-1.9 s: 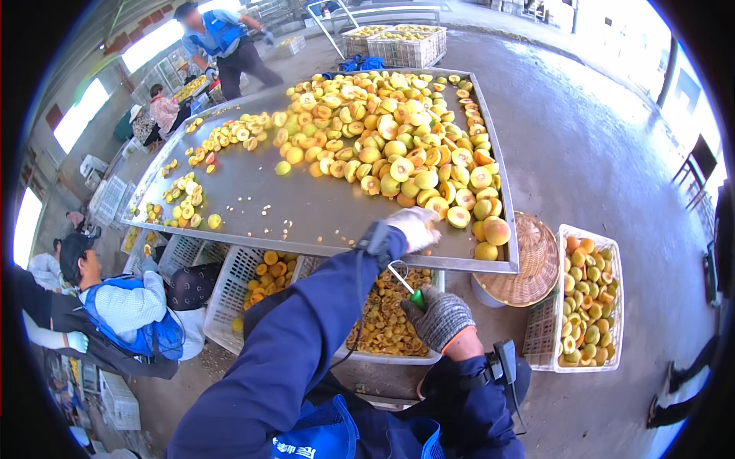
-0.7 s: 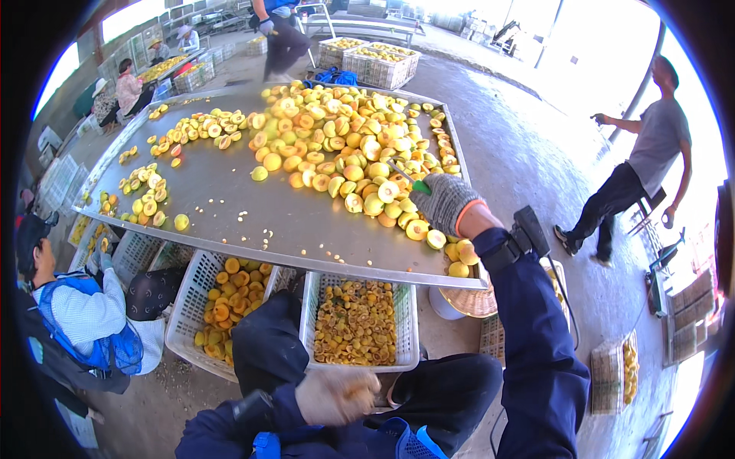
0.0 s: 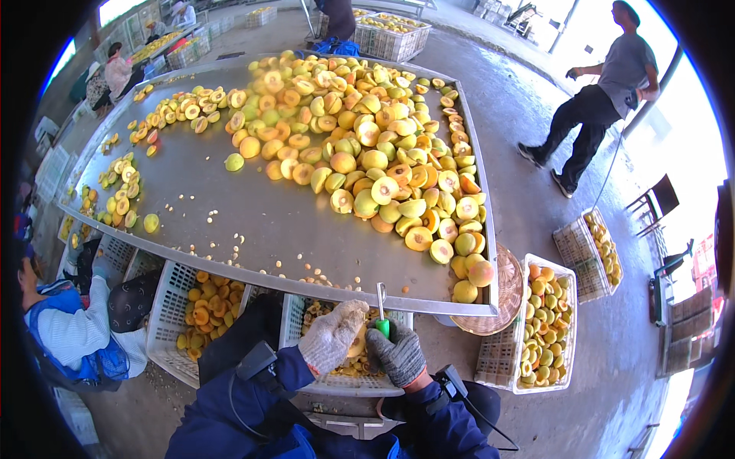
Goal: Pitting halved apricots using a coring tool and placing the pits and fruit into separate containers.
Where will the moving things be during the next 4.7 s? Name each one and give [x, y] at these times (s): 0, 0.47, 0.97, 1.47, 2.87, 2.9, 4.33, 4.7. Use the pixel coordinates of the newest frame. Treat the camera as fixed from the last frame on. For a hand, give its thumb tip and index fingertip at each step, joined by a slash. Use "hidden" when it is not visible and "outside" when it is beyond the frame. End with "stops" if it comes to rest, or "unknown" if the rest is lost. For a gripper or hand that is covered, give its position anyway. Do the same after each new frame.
green-handled coring tool: [381, 318] [388, 317] [398, 323] [380, 328] [348, 353] [350, 353] [354, 374] [364, 331]
yellow apricot half: [357, 341] [361, 335] [367, 338] [330, 301] [347, 325] [347, 326] hidden hidden
pale yellow-green apricot half: hidden hidden hidden hidden hidden hidden [359, 213] [329, 299]
left hand: [356, 319]/[366, 313] [354, 309]/[363, 308] [359, 318]/[375, 323] [312, 277]/[347, 282] [344, 325]/[348, 304] [345, 321]/[349, 305] [372, 219]/[359, 206] [310, 281]/[343, 274]
right hand: [370, 330]/[370, 329] [370, 333]/[368, 332] [375, 337]/[374, 328] [372, 338]/[365, 343] [335, 367]/[335, 378] [338, 366]/[336, 381] [354, 381]/[370, 379] [352, 356]/[351, 360]

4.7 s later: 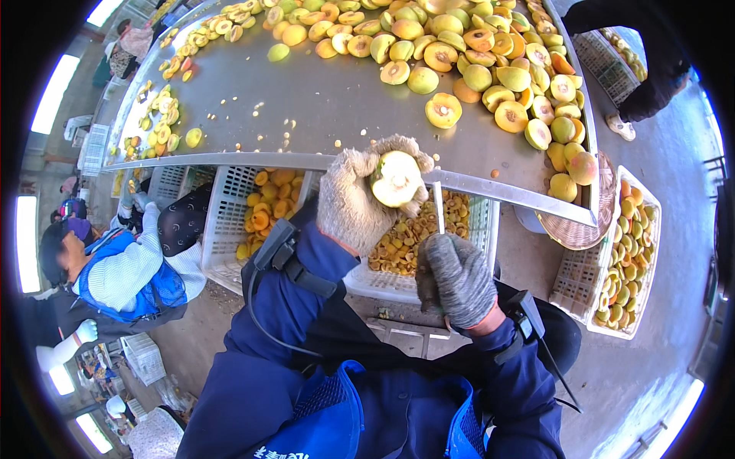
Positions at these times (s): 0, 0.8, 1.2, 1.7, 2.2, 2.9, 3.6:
green-handled coring tool: [441, 224] [491, 207] [489, 212] [493, 207] [478, 225] [424, 249] [418, 249]
pale yellow-green apricot half: [395, 179] [408, 192] [427, 226] [436, 218] [415, 218] [403, 218] [405, 221]
left hand: [368, 155]/[414, 146] [416, 203]/[435, 182] [437, 238]/[445, 209] [432, 234]/[444, 193] [409, 181]/[432, 177] [394, 181]/[426, 195] [389, 184]/[419, 197]
right hand: [424, 256]/[423, 262] [454, 214]/[459, 215] [453, 219]/[455, 214] [466, 213]/[454, 222] [441, 237]/[457, 221] [412, 269]/[431, 257] [406, 264]/[425, 254]

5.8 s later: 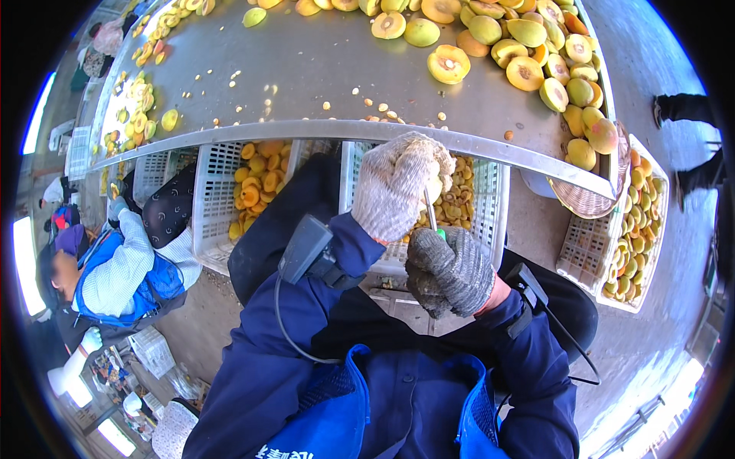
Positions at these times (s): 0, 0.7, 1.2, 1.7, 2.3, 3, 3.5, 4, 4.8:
green-handled coring tool: [434, 224] [431, 220] [431, 229] [430, 248] [411, 240] [471, 193] [458, 196] [483, 188] [438, 224]
pale yellow apricot half: [388, 25] [388, 25] [388, 25] [388, 25] [388, 25] [399, 151] [420, 177] [437, 200] [420, 193]
left hand: [435, 157]/[442, 164] [430, 142]/[444, 156] [428, 152]/[438, 170] [420, 154]/[432, 154] [276, 111]/[274, 94] [382, 122]/[426, 117] [438, 204]/[451, 189] [455, 216]/[471, 187] [410, 157]/[436, 174]
right hand: [416, 241]/[416, 266] [420, 236]/[425, 270] [412, 249]/[418, 278] [411, 269]/[410, 288] [401, 267]/[400, 266] [454, 218]/[451, 217] [427, 218]/[442, 187] [448, 210]/[451, 197] [430, 239]/[444, 226]

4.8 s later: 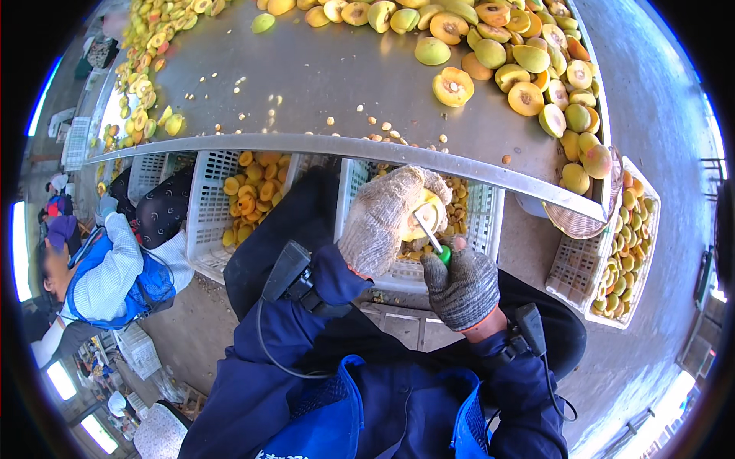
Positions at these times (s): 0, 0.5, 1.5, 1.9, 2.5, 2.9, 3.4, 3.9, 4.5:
green-handled coring tool: [436, 244] [453, 243] [430, 249] [427, 246] [429, 248] [434, 242] [440, 255] [428, 273] [426, 246]
pale yellow apricot half: [423, 216] [417, 216] [421, 223] [424, 221] [425, 225] [428, 221] [440, 230] [429, 223] hidden
left hand: [415, 180]/[439, 198] [419, 204]/[427, 195] [426, 208]/[434, 202] [414, 195]/[428, 195] [438, 212]/[442, 195] [424, 169]/[447, 196] [432, 185]/[450, 201] [432, 198]/[440, 196] [394, 93]/[375, 66]
right hand: [428, 259]/[442, 247] [439, 253]/[448, 245] [415, 262]/[433, 261] [407, 258]/[414, 253] [408, 260]/[416, 256] [419, 262]/[411, 288] [437, 271]/[432, 306] [427, 291]/[424, 318] [420, 262]/[413, 260]

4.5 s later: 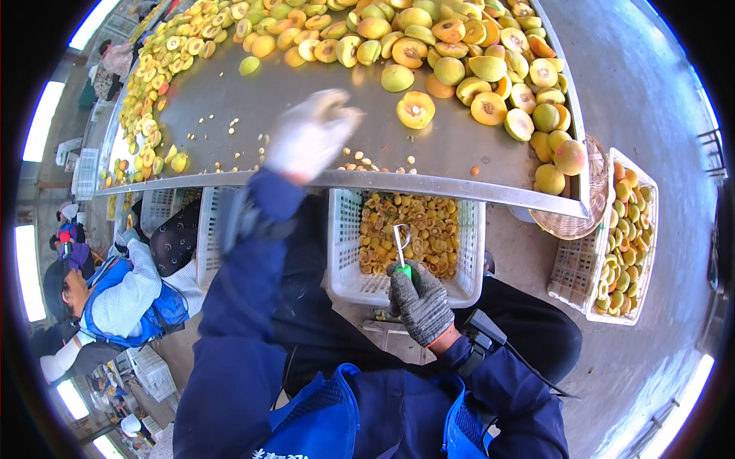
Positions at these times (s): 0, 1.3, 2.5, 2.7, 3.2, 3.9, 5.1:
green-handled coring tool: [402, 260] [399, 264] [410, 310] [405, 265] [435, 238] [397, 249] [444, 252]
orange-yellow apricot half: [416, 109] [378, 236] [359, 217] hidden hidden hidden hidden
green-skinned apricot half: [397, 78] [397, 78] [397, 78] [397, 78] [389, 105] [377, 220] [380, 229]
left hand: [353, 124]/[336, 101] [370, 186]/[402, 216] [344, 196]/[360, 210] [276, 165]/[273, 149] [372, 83]/[407, 89] [339, 193]/[389, 175] [364, 203]/[399, 185]
right hand: [396, 276]/[392, 275] [384, 279]/[397, 281] [404, 317]/[424, 319] [403, 279]/[425, 282] [417, 257]/[428, 258] [395, 260]/[410, 254] [399, 248]/[417, 245]

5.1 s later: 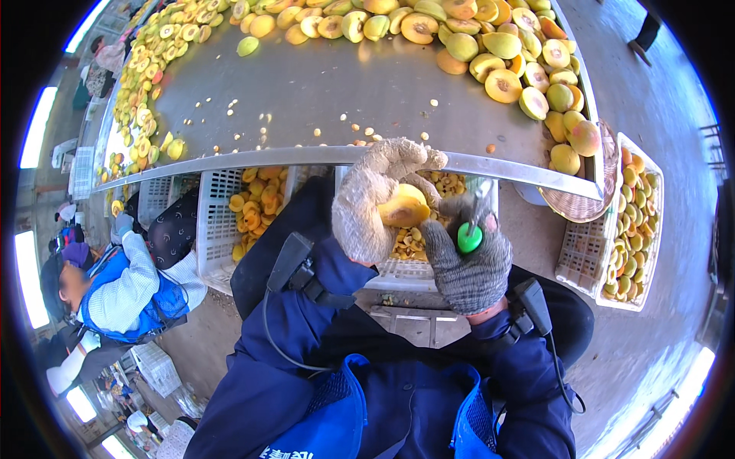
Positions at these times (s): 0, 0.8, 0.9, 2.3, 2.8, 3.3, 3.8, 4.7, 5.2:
green-handled coring tool: [471, 232] [428, 239] [426, 239] [424, 257] [427, 271] [431, 257] [453, 234] [421, 258] hidden
green-skinned apricot half: [403, 207] [395, 206] [393, 206] [411, 224] [412, 222] [386, 201] hidden hidden hidden
yellow-green apricot half: [376, 28] [376, 28] [376, 28] [376, 28] [376, 28] [376, 28] [376, 28] [318, 154] [350, 145]
left hand: [388, 177]/[423, 159] [374, 168]/[414, 172] [371, 169]/[412, 174] [410, 189]/[423, 189] [399, 184]/[424, 191] [371, 168]/[398, 164] [302, 74]/[295, 49] [288, 131]/[338, 117] [329, 122]/[371, 119]
right hand: [423, 227]/[441, 224] [419, 249]/[435, 245] [418, 250]/[434, 247] [404, 274]/[412, 293] [405, 293]/[413, 306] [410, 272]/[418, 290] [435, 240]/[437, 260] [417, 268]/[428, 262] [428, 303]/[435, 302]

